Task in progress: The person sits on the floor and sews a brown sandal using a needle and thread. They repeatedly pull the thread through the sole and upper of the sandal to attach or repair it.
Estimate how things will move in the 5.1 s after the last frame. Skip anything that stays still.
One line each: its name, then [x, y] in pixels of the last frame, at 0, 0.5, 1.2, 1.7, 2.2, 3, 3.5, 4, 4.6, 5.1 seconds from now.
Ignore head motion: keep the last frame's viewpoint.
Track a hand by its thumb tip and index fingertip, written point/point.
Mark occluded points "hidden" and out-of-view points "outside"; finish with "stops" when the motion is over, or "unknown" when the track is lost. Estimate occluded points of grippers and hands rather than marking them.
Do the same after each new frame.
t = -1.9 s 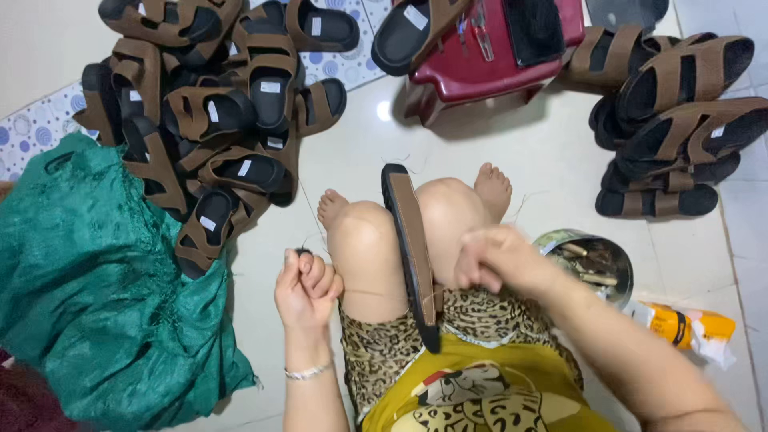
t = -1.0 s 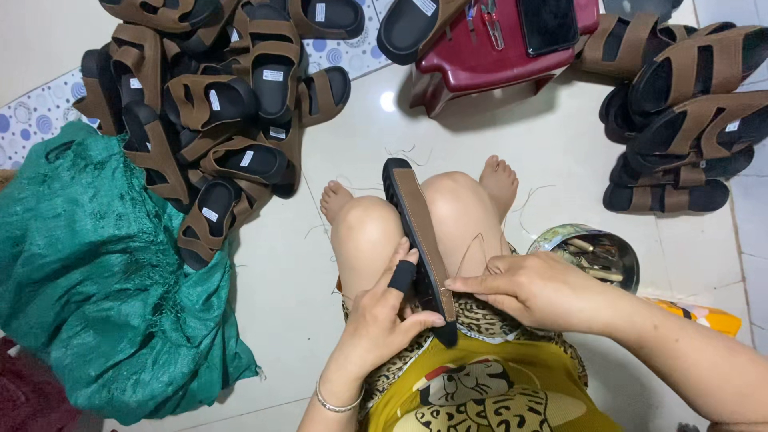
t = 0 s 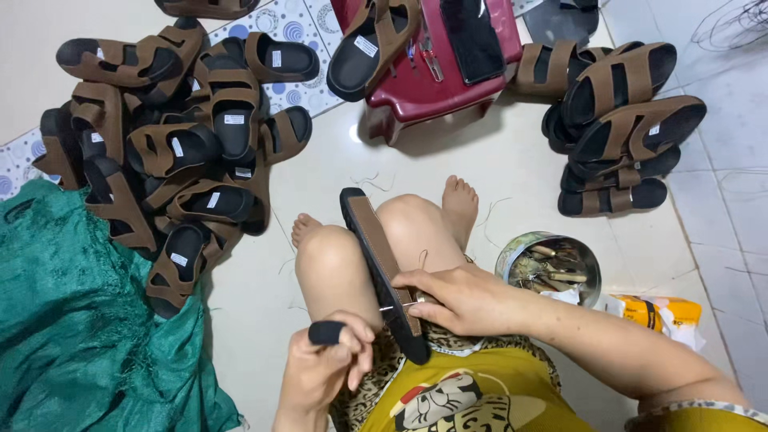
sewing awl needle: [410, 302] [445, 299] [446, 307] [432, 308] [435, 311] [443, 317] [491, 218] [420, 305] [421, 304] [403, 303]
thin brown thread: [382, 310] [417, 302] [432, 266] [436, 278] [430, 279] [349, 301] [363, 306] [433, 264] [433, 264] [380, 309]
left hand: [352, 349]/[361, 351] [383, 320]/[372, 285] [439, 339]/[375, 282] [435, 331]/[388, 292] [425, 340]/[369, 291] [279, 284]/[288, 280] [275, 292]/[290, 300] [401, 336]/[372, 276] [409, 330]/[379, 279] [373, 322]/[368, 318]
right hand: [412, 312]/[395, 283] [465, 307]/[431, 291] [420, 321]/[420, 317] [447, 309]/[440, 307] [525, 178]/[519, 185] [413, 323]/[397, 333] [476, 225]/[470, 190] [443, 313]/[407, 301] [442, 318]/[410, 301] [412, 308]/[406, 293]

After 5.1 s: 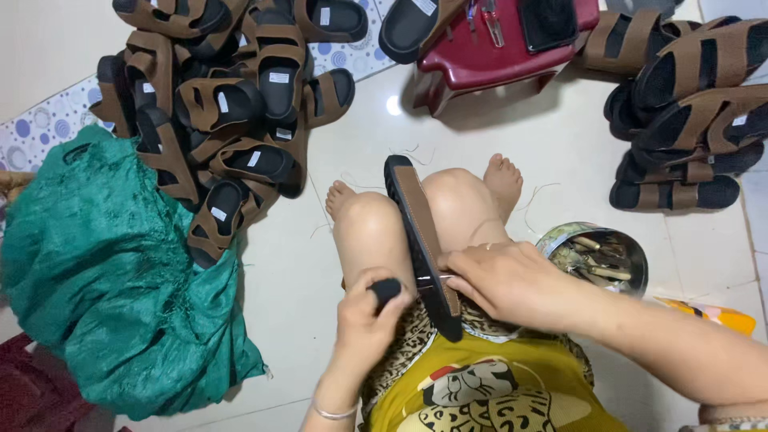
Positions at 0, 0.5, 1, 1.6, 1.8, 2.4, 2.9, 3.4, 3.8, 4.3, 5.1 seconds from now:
sewing awl needle: [439, 278] [453, 282] [506, 256] [487, 267] [450, 288] [501, 257] [485, 261] [467, 266] [452, 270] [452, 274] [439, 267]
thin brown thread: [414, 282] [434, 289] [440, 274] [408, 284] [408, 288] [447, 268] [378, 273] [379, 272] [453, 221] [453, 221] [413, 272]
left hand: [406, 293]/[400, 290] [413, 287]/[414, 279] [378, 291]/[367, 276] [484, 344]/[450, 351] [373, 309]/[357, 304] [379, 279]/[410, 269] [278, 234]/[296, 238] [276, 262]/[268, 253] [427, 298]/[404, 239] [441, 301]/[413, 240] [405, 280]/[407, 276]
right hand: [449, 285]/[443, 269] [485, 297]/[454, 272] [476, 270]/[476, 282] [461, 283]/[450, 289] [427, 301]/[416, 297] [473, 264]/[460, 233] [451, 250]/[443, 289] [510, 224]/[491, 192] [470, 282]/[435, 265] [489, 286]/[440, 262] [445, 279]/[439, 259]

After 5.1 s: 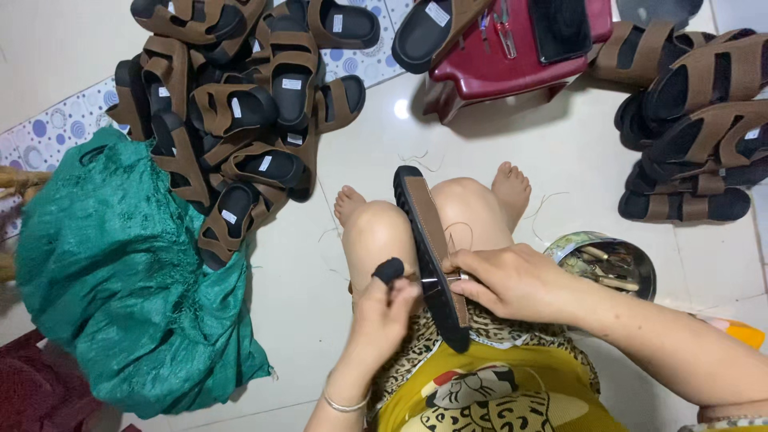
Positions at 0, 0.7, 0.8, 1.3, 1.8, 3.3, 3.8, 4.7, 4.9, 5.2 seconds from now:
brown sandal with black sole: [431, 258] [451, 263] [451, 263] [451, 263] [451, 263] [451, 263] [444, 285] [438, 291] [437, 287] [434, 283]
sewing awl needle: [449, 277] [627, 213] [563, 244] [495, 264] [607, 136] [526, 234] [472, 314] [475, 324] [471, 323] [464, 324]
thin brown thread: [422, 281] [472, 268] [476, 263] [457, 289] [466, 272] [424, 298] [440, 392] [440, 392] [440, 392] [436, 377]
left hand: [414, 288]/[416, 285] [363, 283]/[342, 262] [403, 295]/[385, 287] [472, 317]/[460, 322] [411, 296]/[411, 315] [346, 259]/[317, 248] [456, 335]/[433, 337] [442, 351]/[414, 285] [449, 354]/[426, 282] [452, 349]/[425, 281]
right hand: [454, 289]/[449, 268] [582, 211]/[596, 199] [519, 264]/[520, 233] [469, 279]/[451, 284] [588, 127]/[588, 123] [497, 226]/[486, 211] [450, 330]/[445, 306] [492, 338]/[459, 318] [491, 337]/[459, 319] [486, 353]/[457, 312]

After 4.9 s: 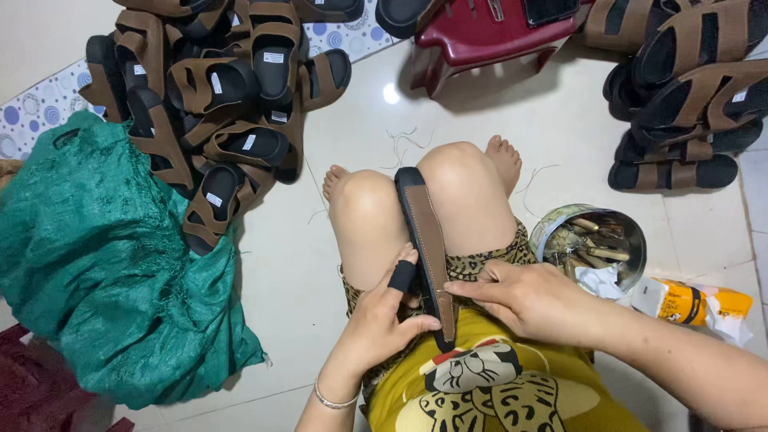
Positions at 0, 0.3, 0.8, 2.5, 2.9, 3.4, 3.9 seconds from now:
sewing awl needle: [461, 292] [453, 293] [450, 285] hidden [516, 257] hidden hidden
thin brown thread: [438, 293] [430, 292] [417, 290] [439, 279] [441, 286] [382, 285] [380, 280]
left hand: [439, 323]/[414, 252] [442, 318]/[413, 251] [385, 322]/[393, 319] [378, 305]/[378, 262] [396, 313]/[424, 308] [293, 229]/[310, 222] [302, 258]/[289, 248]
right hand: [481, 305]/[448, 288] [477, 320]/[446, 281] [453, 294]/[444, 270] [496, 232]/[483, 227] [493, 253]/[484, 235] [445, 282]/[438, 309] [518, 243]/[497, 206]

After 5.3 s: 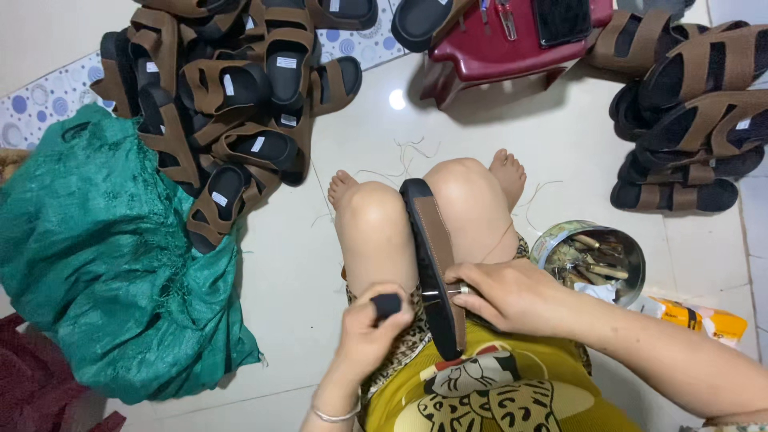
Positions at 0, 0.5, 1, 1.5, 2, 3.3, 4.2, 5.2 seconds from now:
sewing awl needle: [454, 289] [467, 292] [507, 278] [496, 292] [657, 131] hidden [458, 279] [502, 268]
thin brown thread: [420, 295] [437, 297] [446, 288] [413, 292] [453, 287] [391, 284] [352, 283] [447, 278]
left hand: [404, 309]/[400, 301] [421, 305]/[420, 290] [384, 290]/[374, 280] [480, 357]/[454, 359] [408, 314]/[411, 344] [335, 276]/[325, 257] [446, 309]/[420, 253] [414, 295]/[416, 279]
right hand: [456, 299]/[448, 276] [500, 300]/[468, 276] [473, 295]/[478, 301] [463, 302]/[445, 296] [635, 137]/[628, 133] [495, 277]/[468, 249] [493, 298]/[452, 273] [517, 275]/[482, 258]

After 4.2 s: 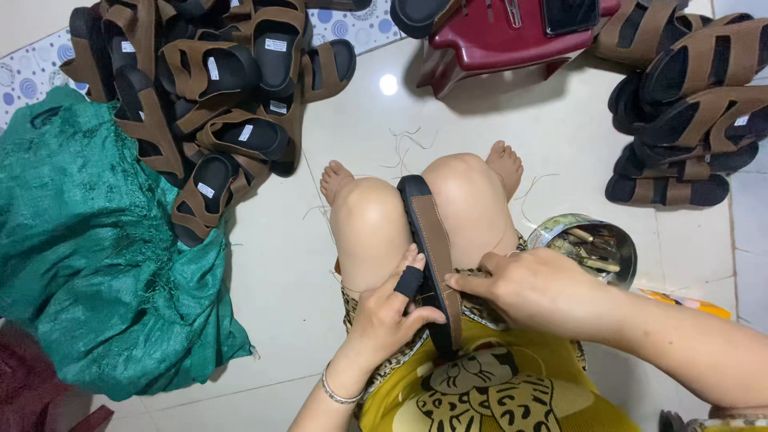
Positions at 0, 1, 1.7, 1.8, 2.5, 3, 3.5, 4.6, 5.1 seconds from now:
sewing awl needle: [458, 286] [505, 275] [493, 284] [503, 270] [496, 275] [493, 279] hidden [459, 281] [445, 276]
thin brown thread: [350, 289] [448, 284] [393, 288] [391, 287] [440, 273] [445, 281] [378, 278] [489, 226] [489, 226]
left hand: [446, 316]/[420, 259] [414, 302]/[416, 285] [483, 349]/[463, 356] [472, 332]/[463, 339] [407, 299]/[394, 283] [400, 257]/[412, 247] [284, 232]/[304, 227] [440, 319]/[420, 250] [444, 310]/[415, 250]
right hand: [494, 305]/[452, 279] [520, 284]/[483, 265] [468, 300]/[469, 294] [469, 289]/[475, 296] [571, 159]/[568, 149] [486, 296]/[475, 270] [453, 268]/[449, 298] [484, 289]/[450, 278] [451, 285]/[458, 274]

